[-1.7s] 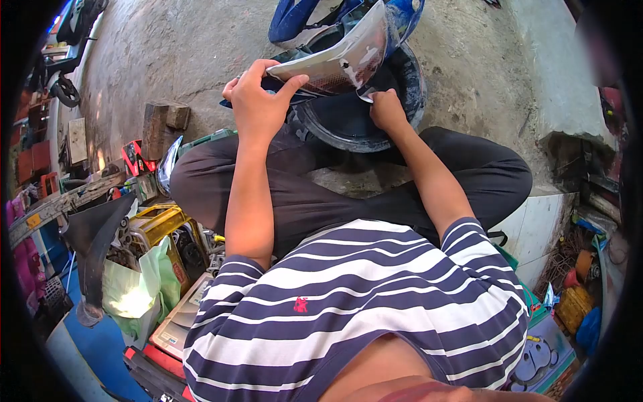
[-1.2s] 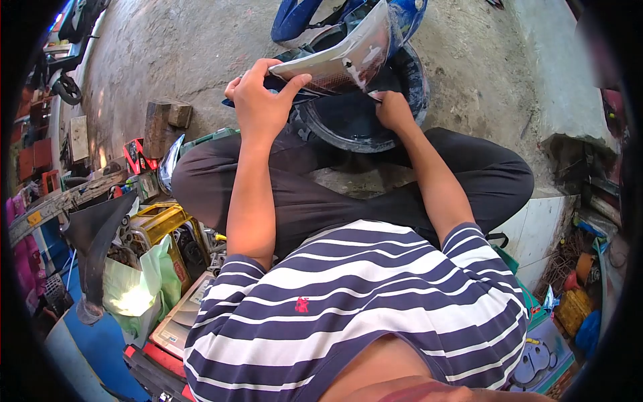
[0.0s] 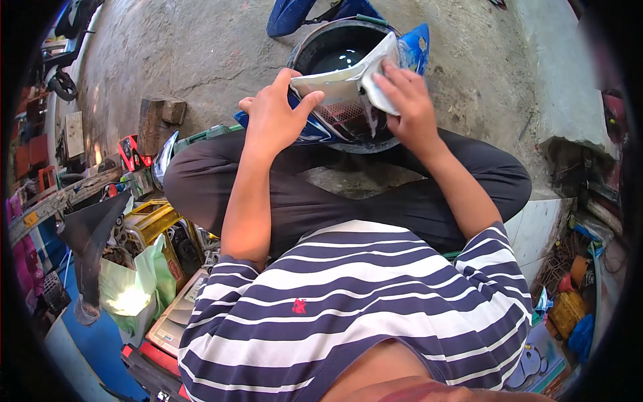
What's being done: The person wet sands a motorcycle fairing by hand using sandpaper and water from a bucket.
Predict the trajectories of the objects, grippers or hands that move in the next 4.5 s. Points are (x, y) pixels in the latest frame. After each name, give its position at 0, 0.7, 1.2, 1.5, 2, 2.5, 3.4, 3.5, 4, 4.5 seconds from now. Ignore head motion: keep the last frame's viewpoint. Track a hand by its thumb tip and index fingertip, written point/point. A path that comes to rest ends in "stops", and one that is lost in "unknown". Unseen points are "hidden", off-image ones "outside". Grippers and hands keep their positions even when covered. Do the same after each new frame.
blue and silver motorcycle fairing: (347, 95) (353, 87) (345, 80) (347, 80) (350, 82) (345, 82) (347, 82) (342, 83) (349, 84) (344, 81)
piece of sandpaper: (378, 92) (397, 69) (372, 88) (372, 85) (393, 76) (363, 97) (379, 83) (361, 96) (400, 70) (362, 98)
left hand: (318, 93)/(296, 79) (313, 75)/(294, 55) (317, 74)/(327, 62) (316, 73)/(327, 68) (308, 83)/(324, 73) (315, 93)/(325, 77) (319, 101)/(316, 61) (318, 101)/(316, 62) (324, 103)/(324, 62) (325, 105)/(323, 61)
right hand: (392, 100)/(376, 75) (404, 78)/(400, 58) (385, 99)/(376, 76) (385, 98)/(373, 71) (393, 89)/(389, 68) (383, 107)/(375, 88) (387, 91)/(384, 75) (378, 105)/(371, 88) (396, 81)/(397, 65) (372, 107)/(371, 91)

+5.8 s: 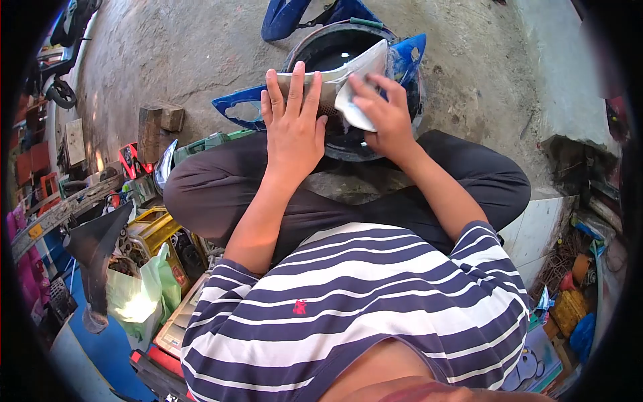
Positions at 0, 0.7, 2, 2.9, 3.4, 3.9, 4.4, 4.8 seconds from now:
piece of sandpaper: (353, 107) (359, 102) (381, 89) (384, 87) (379, 91) (357, 103) (387, 85) (397, 77)
right hand: (366, 117)/(361, 105) (367, 108)/(363, 96) (383, 91)/(378, 80) (385, 92)/(381, 74) (379, 95)/(377, 80) (369, 110)/(364, 96) (385, 87)/(385, 75) (393, 79)/(392, 67)

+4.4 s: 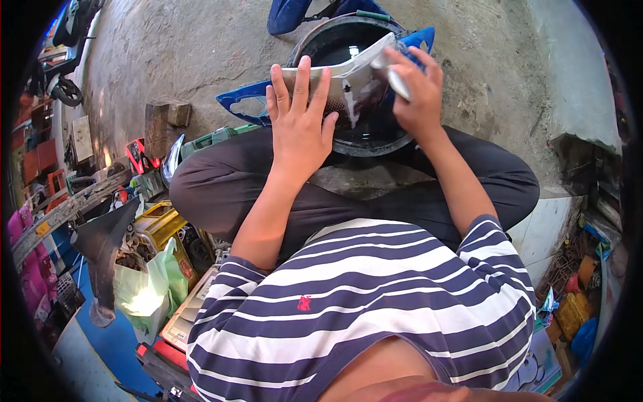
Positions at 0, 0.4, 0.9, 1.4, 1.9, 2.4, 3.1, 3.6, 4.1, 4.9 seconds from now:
piece of sandpaper: (395, 79) (405, 71) (374, 94) (363, 101) (390, 79) (397, 77) (377, 93) (398, 74) (369, 94) (368, 95)
right hand: (392, 81)/(393, 69) (401, 74)/(399, 61) (379, 97)/(381, 86) (374, 107)/(371, 95) (391, 84)/(391, 71) (395, 82)/(393, 67) (383, 99)/(377, 80) (396, 81)/(394, 65) (380, 101)/(375, 87) (378, 100)/(374, 87)

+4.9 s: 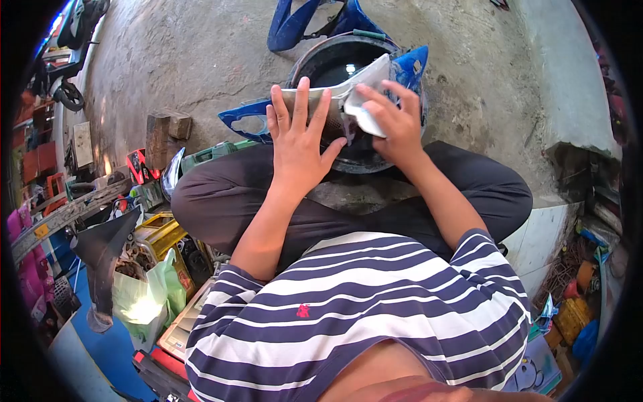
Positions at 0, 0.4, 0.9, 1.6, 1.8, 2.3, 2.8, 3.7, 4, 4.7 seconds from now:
piece of sandpaper: (363, 115) (372, 107) (395, 93) (378, 102) (395, 89) (375, 102) (375, 105) (371, 107) (381, 99) (361, 116)
right hand: (372, 119)/(369, 107) (380, 112)/(377, 99) (397, 95)/(393, 82) (386, 108)/(381, 93) (398, 95)/(394, 77) (386, 107)/(382, 92) (382, 108)/(378, 94) (377, 113)/(376, 99) (384, 102)/(384, 89) (375, 124)/(369, 109)

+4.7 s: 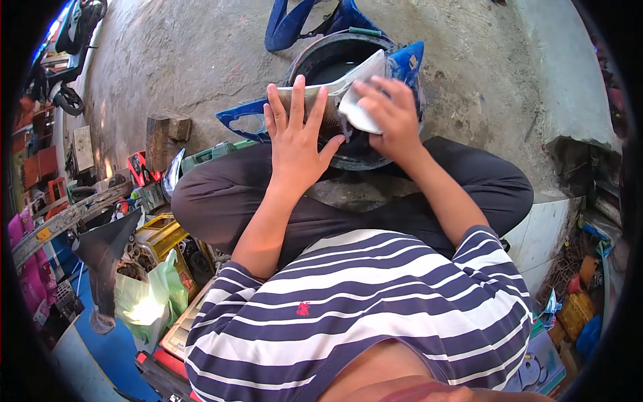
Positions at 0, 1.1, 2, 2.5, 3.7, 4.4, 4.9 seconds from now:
piece of sandpaper: (358, 113) (373, 102) (359, 108) (351, 115) (348, 118) (341, 120) (359, 110)
left hand: (338, 139)/(327, 89) (338, 138)/(326, 89) (338, 139)/(325, 88) (338, 140)/(326, 90) (328, 135)/(309, 85) (328, 144)/(309, 95) unknown
right hand: (372, 120)/(365, 105) (377, 106)/(373, 93) (366, 114)/(361, 100) (363, 118)/(359, 106) (359, 123)/(353, 109) (349, 125)/(344, 114) (359, 114)/(356, 105)

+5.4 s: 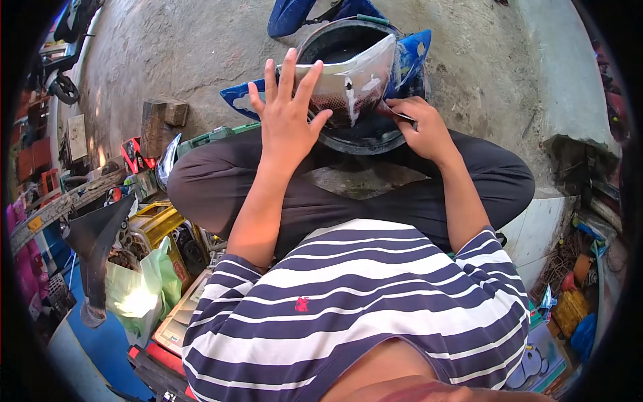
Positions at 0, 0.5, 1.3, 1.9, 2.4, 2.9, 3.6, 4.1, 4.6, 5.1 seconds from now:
blue and silver motorcycle fairing: (348, 86) (361, 84) (361, 58) stops
piece of sandpaper: (399, 115) (387, 113) (371, 112) (368, 112) (367, 112) (370, 106) (374, 99) (384, 103) (422, 56) (403, 48)
left hand: (326, 112)/(321, 62) (333, 105)/(342, 67) (336, 78)/(335, 56) (335, 76)/(334, 50) stops
right hand: (400, 119)/(393, 111) (395, 122)/(389, 111) (379, 118)/(378, 112) (379, 115)/(373, 110) (376, 115)/(373, 111) (375, 113)/(374, 107) (379, 107)/(382, 104) (390, 112)/(388, 113) (429, 62)/(420, 48) (405, 53)/(400, 40)

